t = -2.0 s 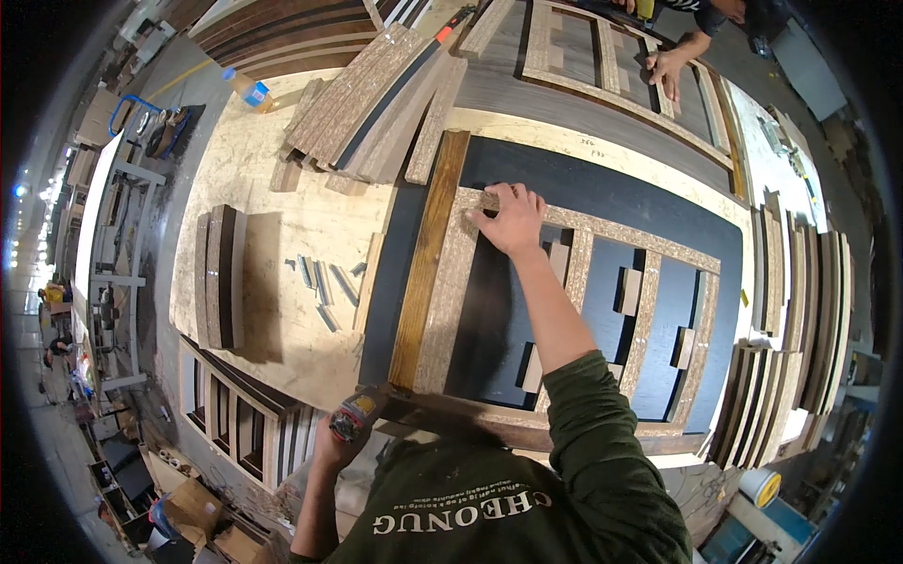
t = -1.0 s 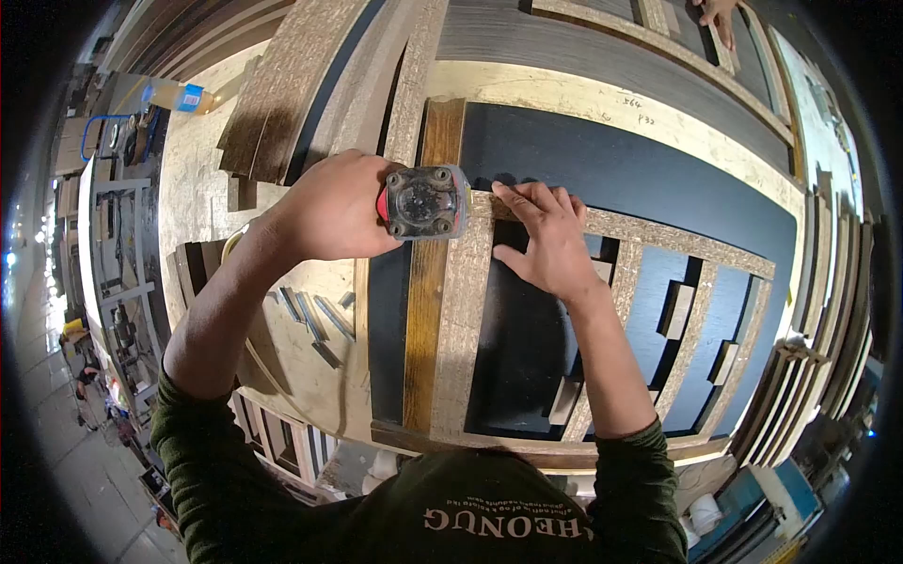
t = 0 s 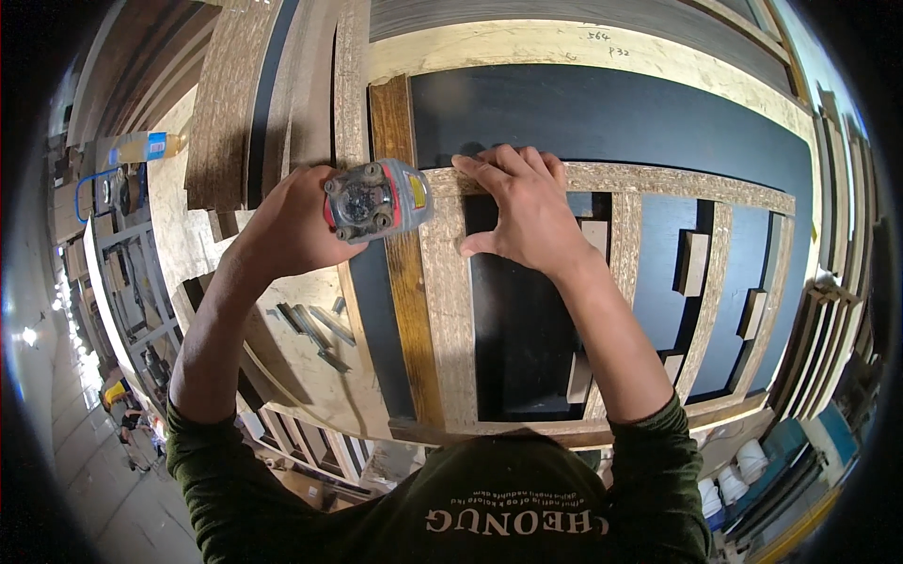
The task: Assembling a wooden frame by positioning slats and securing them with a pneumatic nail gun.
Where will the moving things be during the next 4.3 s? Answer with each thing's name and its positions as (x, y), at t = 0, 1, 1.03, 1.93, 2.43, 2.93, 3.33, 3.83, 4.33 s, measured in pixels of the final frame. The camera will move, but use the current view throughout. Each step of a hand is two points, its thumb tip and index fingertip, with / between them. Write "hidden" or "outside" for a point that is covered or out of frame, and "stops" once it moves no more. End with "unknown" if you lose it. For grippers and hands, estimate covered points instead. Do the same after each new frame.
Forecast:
grey pneumatic nail gun: (377, 200) (383, 197) (385, 197) (391, 191) (395, 185) (262, 323) (335, 458) (365, 471) (458, 440)
left hand: (367, 252)/(347, 176) (375, 234)/(371, 195) (376, 233)/(372, 194) (379, 226)/(372, 204) (380, 227)/(383, 184) (299, 330)/(293, 312) (362, 525)/(363, 514) (385, 523)/(391, 515) (478, 459)/(450, 440)
right hand: (472, 244)/(466, 162) (464, 244)/(465, 147) (463, 243)/(466, 144) (461, 241)/(473, 135) (461, 238)/(472, 131) (436, 329)/(455, 302) (389, 465)/(385, 448) (412, 479)/(411, 466) (612, 414)/(613, 381)

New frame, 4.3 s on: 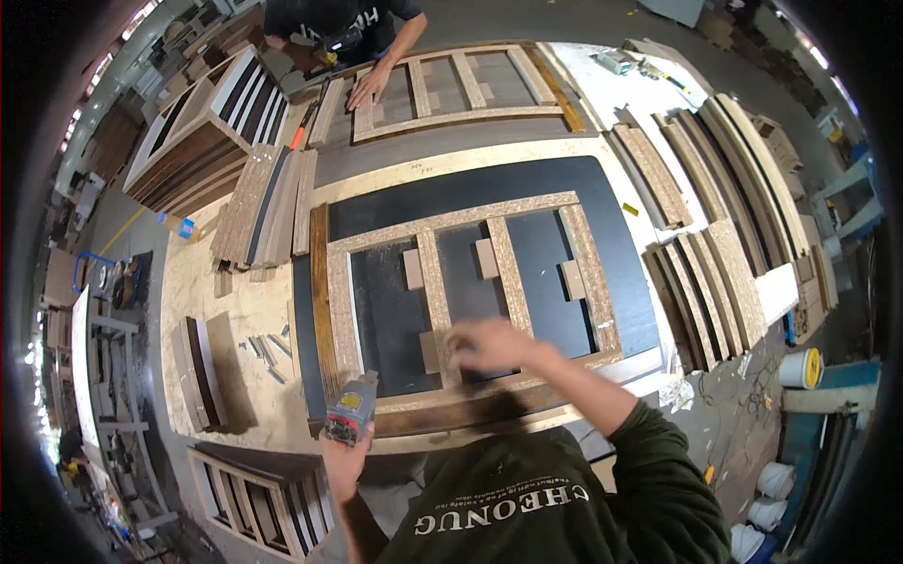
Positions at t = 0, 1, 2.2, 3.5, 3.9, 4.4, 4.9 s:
grey pneumatic nail gun: (351, 409) (382, 230) (390, 231) (438, 210) (458, 208) (461, 204) (469, 206)
left hand: (367, 425)/(348, 415) (377, 248)/(368, 237) (384, 248)/(378, 237) (437, 229)/(437, 214) (452, 225)/(452, 213) (460, 221)/(459, 208) (463, 221)/(462, 211)
right hand: (454, 361)/(451, 342) (440, 248)/(436, 220) (434, 248)/(436, 222) (502, 232)/(502, 206) stops

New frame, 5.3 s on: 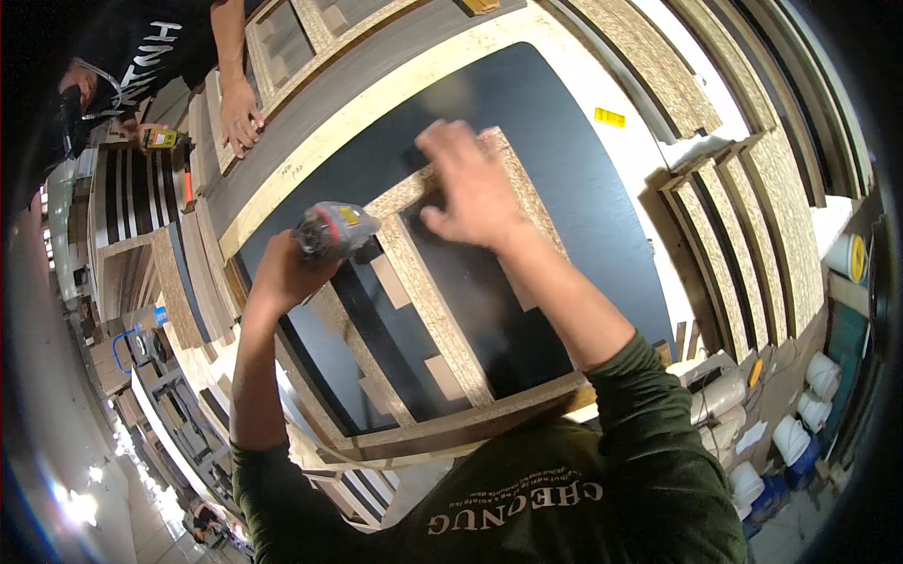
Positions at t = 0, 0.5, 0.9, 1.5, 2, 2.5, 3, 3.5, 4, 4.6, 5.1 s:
grey pneumatic nail gun: (336, 231) (362, 210) (431, 146) (448, 138) (457, 137) (469, 139) (306, 430) (289, 437) (276, 452) stops
wooden slat frame: (420, 293) (420, 293) (420, 293) (420, 293) (420, 293) (420, 293) (420, 293) (420, 293) (411, 273) (408, 293) (284, 270)
left hand: (337, 259)/(333, 241) (363, 243)/(351, 216) (418, 182)/(406, 156) (429, 176)/(419, 153) (440, 175)/(426, 152) (453, 178)/(431, 167) (325, 436)/(314, 429) (311, 438)/(297, 434) (338, 365)/(301, 354) (318, 378)/(284, 371) (191, 377)/(192, 358)
right hand: (430, 205)/(431, 138) (487, 190)/(504, 112) (484, 196)/(499, 124) (482, 194)/(500, 122) (481, 195)/(497, 123) (481, 197)/(497, 122) (505, 165)/(518, 107) (585, 239)/(609, 192) (590, 263)/(629, 229) (598, 283)/(625, 261) (759, 231)/(675, 95)

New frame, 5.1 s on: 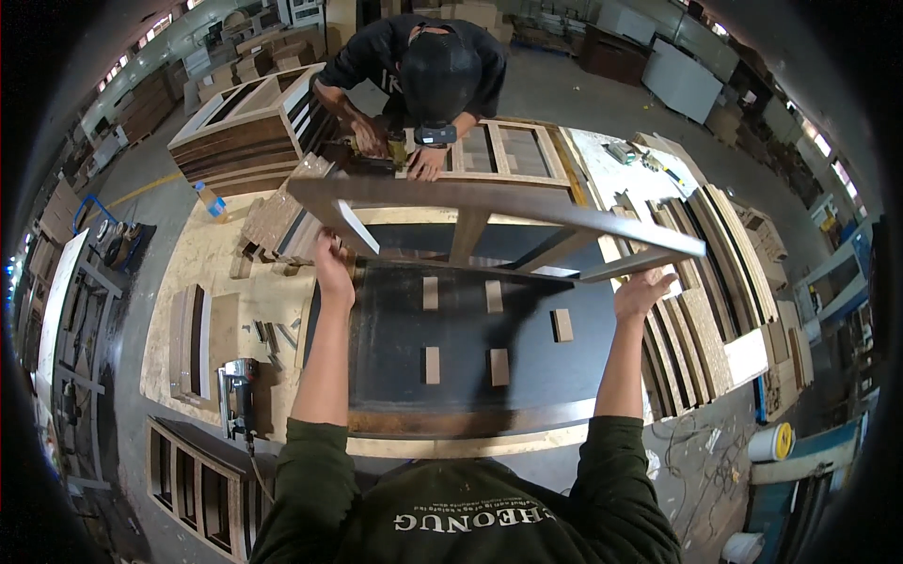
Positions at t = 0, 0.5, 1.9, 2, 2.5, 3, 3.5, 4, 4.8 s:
wooden slat frame: (497, 233) (482, 317) (470, 332) (474, 330) (465, 336) (455, 327) (455, 327) (461, 338) (468, 335)
left hand: (319, 233)/(331, 227) (357, 339)/(354, 331) (364, 377)/(343, 348) (368, 376)/(344, 347) (356, 382)/(333, 354) (267, 397)/(255, 384) (259, 393)/(233, 378) (373, 381)/(338, 346) (365, 389)/(338, 352)
right hand: (677, 276)/(653, 252) (626, 350)/(606, 347) (583, 368)/(596, 365) (585, 363)/(600, 358) (586, 361)/(601, 353) (373, 422)/(372, 380) (389, 398)/(392, 367) (570, 365)/(592, 354) (593, 374)/(601, 377)

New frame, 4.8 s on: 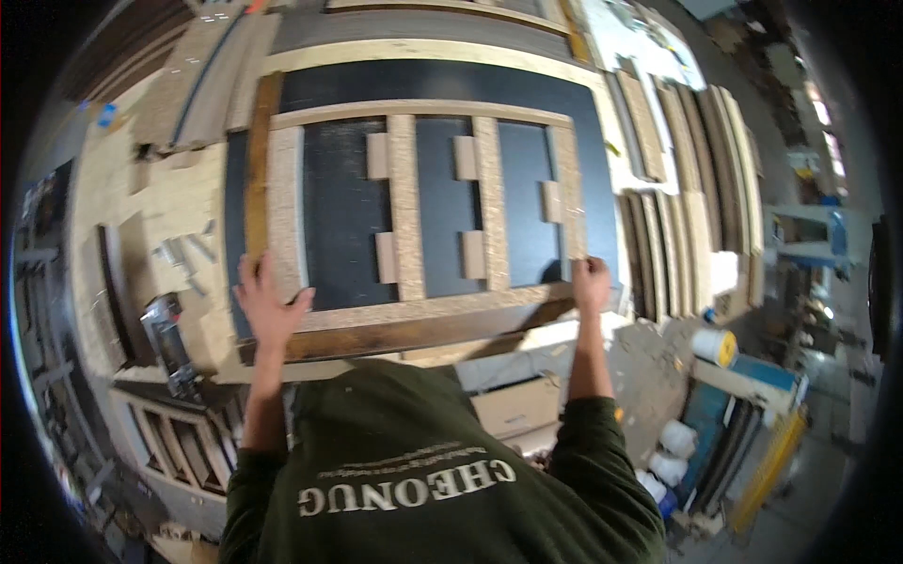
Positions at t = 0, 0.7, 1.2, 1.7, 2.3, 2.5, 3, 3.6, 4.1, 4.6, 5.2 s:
grey pneumatic nail gun: (168, 336) (168, 336) (172, 324) (147, 363) (255, 332) (257, 330) (262, 330) (267, 326) (276, 335) (243, 440) (250, 411)
left hand: (309, 289)/(268, 251) (320, 284)/(279, 247) (195, 338)/(167, 331) (148, 367)/(148, 364) (247, 353)/(242, 311) (254, 354)/(248, 318) (255, 349)/(246, 313) (262, 348)/(253, 315) (266, 350)/(259, 321) (256, 454)/(242, 435) (259, 430)/(247, 407)
right hand: (579, 258)/(585, 260) (373, 301)/(370, 242) (347, 320)/(321, 262) (341, 324)/(312, 268) (325, 328)/(307, 269) (323, 329)/(305, 269) (323, 329)/(307, 268) (319, 331)/(302, 269) (322, 323)/(306, 264) (364, 111)/(375, 92) (381, 119)/(396, 88)

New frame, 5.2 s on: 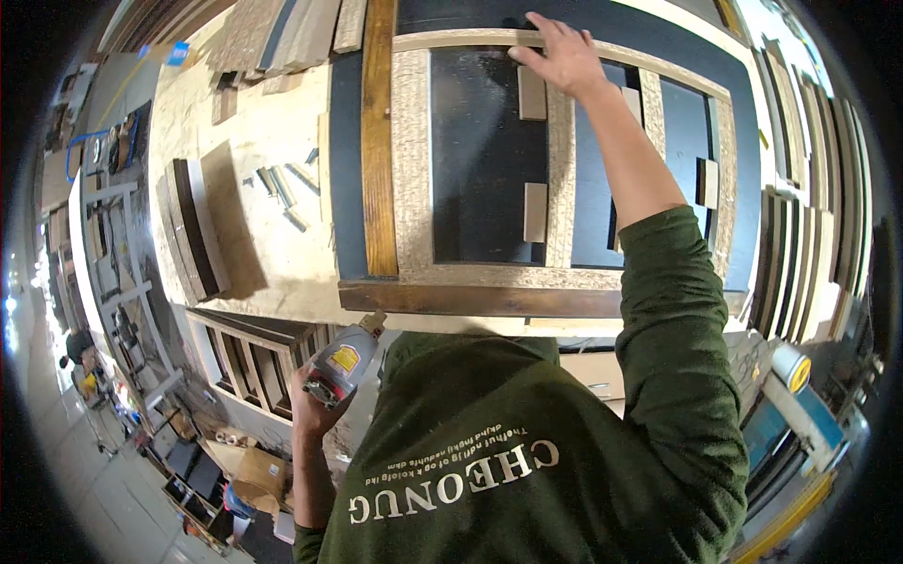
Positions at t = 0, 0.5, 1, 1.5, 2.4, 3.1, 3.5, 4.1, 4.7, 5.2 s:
grey pneumatic nail gun: (343, 362) (369, 367) (398, 355) (452, 322) (505, 297) (499, 299) (516, 302) (583, 322) (603, 306) (611, 307)
left hand: (351, 382)/(340, 356) (379, 386)/(361, 375) (406, 375)/(384, 378) (451, 347)/(437, 301) (506, 324)/(494, 278) (486, 329)/(484, 273) (506, 328)/(504, 279) (580, 344)/(569, 292) (595, 325)/(597, 287) (600, 323)/(605, 292)
right hand: (522, 50)/(536, 18) (577, 69)/(593, 32) (650, 72)/(664, 63) (645, 84)/(667, 54) (688, 107)/(710, 82) (689, 107)/(711, 81) (692, 111)/(713, 85) (687, 112)/(698, 76) (686, 114)/(706, 76) (689, 114)/(706, 77)

